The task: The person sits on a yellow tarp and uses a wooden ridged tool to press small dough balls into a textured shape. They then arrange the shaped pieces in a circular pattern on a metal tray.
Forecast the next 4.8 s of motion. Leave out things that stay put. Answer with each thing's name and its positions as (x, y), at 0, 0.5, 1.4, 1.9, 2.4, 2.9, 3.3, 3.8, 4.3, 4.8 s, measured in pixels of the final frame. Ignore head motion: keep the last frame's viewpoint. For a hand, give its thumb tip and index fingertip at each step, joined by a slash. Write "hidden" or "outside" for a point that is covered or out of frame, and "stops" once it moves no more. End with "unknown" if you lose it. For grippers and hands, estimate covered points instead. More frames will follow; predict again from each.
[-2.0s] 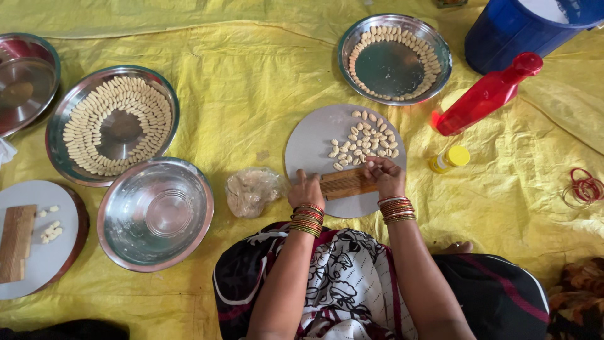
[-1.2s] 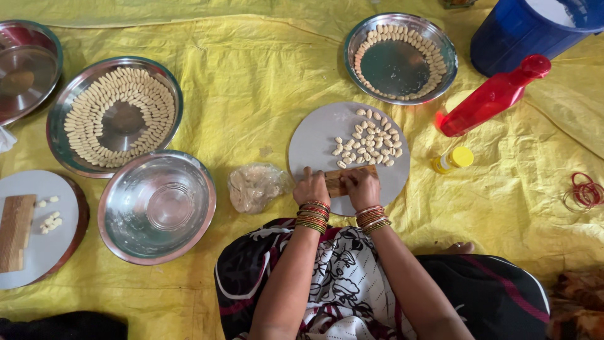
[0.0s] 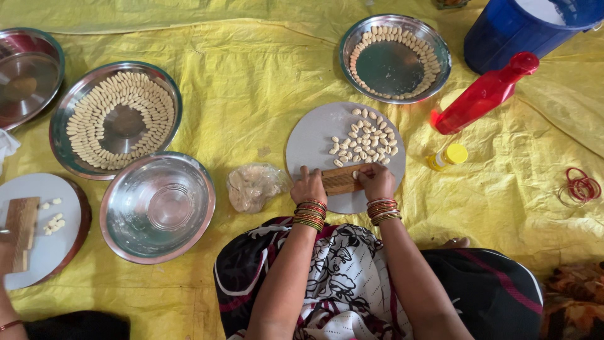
palm-sized lump of dough: hidden hidden hidden (330, 190) (327, 192) (329, 184) (334, 186) (328, 187) (329, 176) hidden
small dough piece: (356, 175) (361, 173) (368, 171) hidden hidden hidden hidden hidden hidden hidden
left hand: (317, 184)/(316, 175) (316, 182)/(317, 176) (314, 182)/(314, 172) (328, 160)/(331, 160) (324, 157)/(318, 150) (333, 160)/(322, 143) (337, 162)/(322, 146) (324, 153)/(333, 164) (348, 180)/(348, 162) (325, 180)/(324, 170)
right hand: (359, 174)/(362, 171) (368, 175)/(373, 174) (369, 172)/(371, 167) (343, 177)/(337, 165) (330, 182)/(325, 178) (336, 171)/(332, 168) (358, 165)/(355, 152) (369, 155)/(364, 149) (377, 148)/(365, 158) (369, 157)/(364, 150)

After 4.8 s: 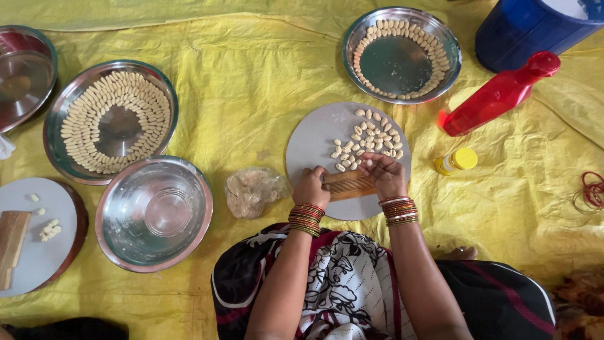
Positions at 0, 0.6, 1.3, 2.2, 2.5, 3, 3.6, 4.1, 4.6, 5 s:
ridged wooden board: (349, 184) (343, 185) (336, 189) (338, 190) (340, 191) (341, 190) (345, 192) (350, 200) (356, 205) (358, 203)
small dough piece: (369, 162) (357, 161) hidden (344, 182) (348, 181) (352, 179) (361, 178) (362, 180) (364, 180) hidden
left hand: (325, 186)/(324, 175) (321, 200)/(315, 181) (316, 187)/(317, 181) (317, 189)/(316, 180) (316, 186)/(316, 179) (316, 184)/(316, 178) (315, 185)/(317, 177) (314, 183)/(316, 180) stops
right hand: (371, 162)/(366, 155) (368, 162)/(362, 157) (345, 180)/(346, 173) (345, 182)/(348, 178) (348, 181)/(352, 178) (357, 180)/(359, 177) (367, 179)/(371, 176) (369, 172)/(369, 172) (366, 179)/(366, 178) (365, 177)/(368, 178)

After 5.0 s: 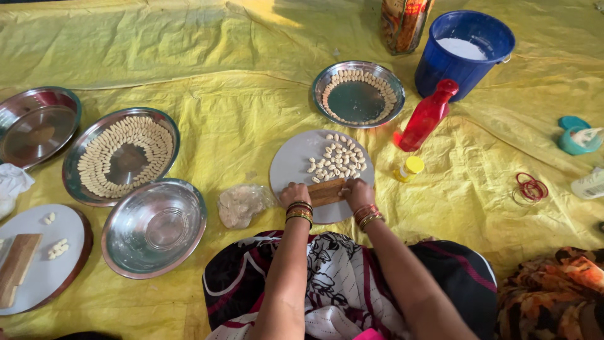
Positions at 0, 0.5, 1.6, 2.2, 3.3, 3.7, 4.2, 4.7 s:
right hand: (342, 189)/(344, 190) (357, 179)/(352, 171) (389, 143)/(383, 148) (384, 144)/(377, 158) (390, 145)/(390, 143) (343, 182)/(338, 180) (323, 192)/(321, 191) (325, 193)/(327, 190)

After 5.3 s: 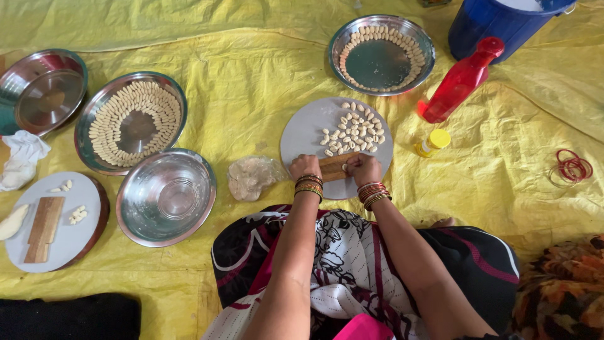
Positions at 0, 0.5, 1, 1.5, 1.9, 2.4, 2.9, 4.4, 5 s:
small dough piece: (344, 167) (350, 166) (356, 165) (356, 166) (356, 166) (356, 167) (356, 168) hidden hidden
left hand: (311, 166)/(309, 165) (311, 166)/(309, 165) (312, 167)/(312, 165) (310, 168)/(310, 166) (309, 170)/(308, 167) (309, 166)/(309, 166) (308, 167)/(308, 166) (309, 165)/(309, 164) (316, 169)/(320, 158)
right hand: (347, 166)/(349, 164) (353, 165)/(355, 162) (364, 163)/(364, 164) (372, 158)/(369, 157) (350, 167)/(357, 157) (348, 162)/(357, 158) (361, 157)/(363, 157) (390, 132)/(385, 132) (362, 163)/(372, 152)

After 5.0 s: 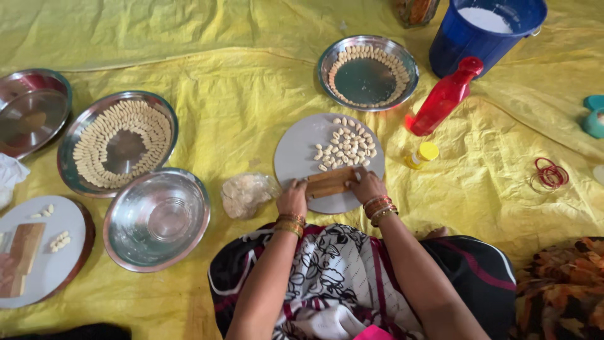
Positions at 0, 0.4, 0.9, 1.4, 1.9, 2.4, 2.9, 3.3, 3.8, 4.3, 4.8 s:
steel tray with a ring of shaped dough pieces: (368, 73) (368, 73) (356, 80) (359, 71) (280, 108) (238, 123) (261, 122) (303, 123) (341, 144) (373, 168) (371, 170)
ridged wooden board: (329, 182) (297, 183) stops
small dough piece: hidden hidden hidden hidden hidden (334, 126) (359, 131) (384, 136) (382, 132) (370, 134) (374, 127)
left hand: (302, 190)/(306, 179) (306, 169)/(300, 163) (292, 163)/(292, 162) (305, 158)/(287, 145) (265, 150)/(266, 147) (253, 161)/(241, 158) (265, 161)/(252, 160) (288, 165)/(283, 158) (303, 179)/(303, 174) (332, 195)/(330, 187) (327, 187)/(328, 177)
right hand: (347, 183)/(356, 171) (357, 168)/(361, 162) (365, 122)/(376, 113) (374, 97)/(375, 97) (335, 131)/(331, 131) (334, 132)/(333, 122) (332, 124)/(338, 120) (391, 139)/(389, 134) (387, 133)/(384, 128) (377, 135)/(375, 130) (382, 129)/(381, 126)

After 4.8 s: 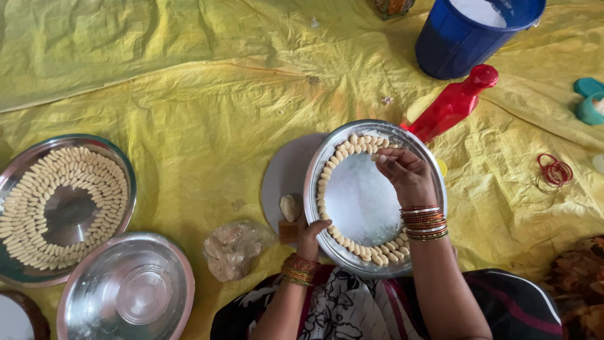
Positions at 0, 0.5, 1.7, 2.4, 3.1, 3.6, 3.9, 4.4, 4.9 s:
steel tray with a ring of shaped dough pieces: (374, 198) (373, 255) (366, 265) (366, 266) (368, 266) (369, 266) (369, 266) (354, 254) (329, 177)
small dough piece: (377, 157) (355, 181) hidden hidden hidden (362, 193) (362, 193) (363, 179) hidden
left hand: (327, 222)/(323, 206) (315, 221)/(324, 217) (307, 217)/(317, 216) (307, 218)/(316, 220) (306, 221)/(314, 221) (306, 222)/(316, 222) (304, 221)/(315, 221) (251, 206)/(295, 191) (269, 219)/(271, 199)
right hand: (386, 159)/(383, 154) (362, 178)/(357, 172) (360, 192)/(355, 190) (359, 184)/(355, 178) (364, 187)/(365, 185) (369, 180)/(368, 179) (383, 182)/(376, 177) (385, 176)/(383, 177) (406, 154)/(405, 143)

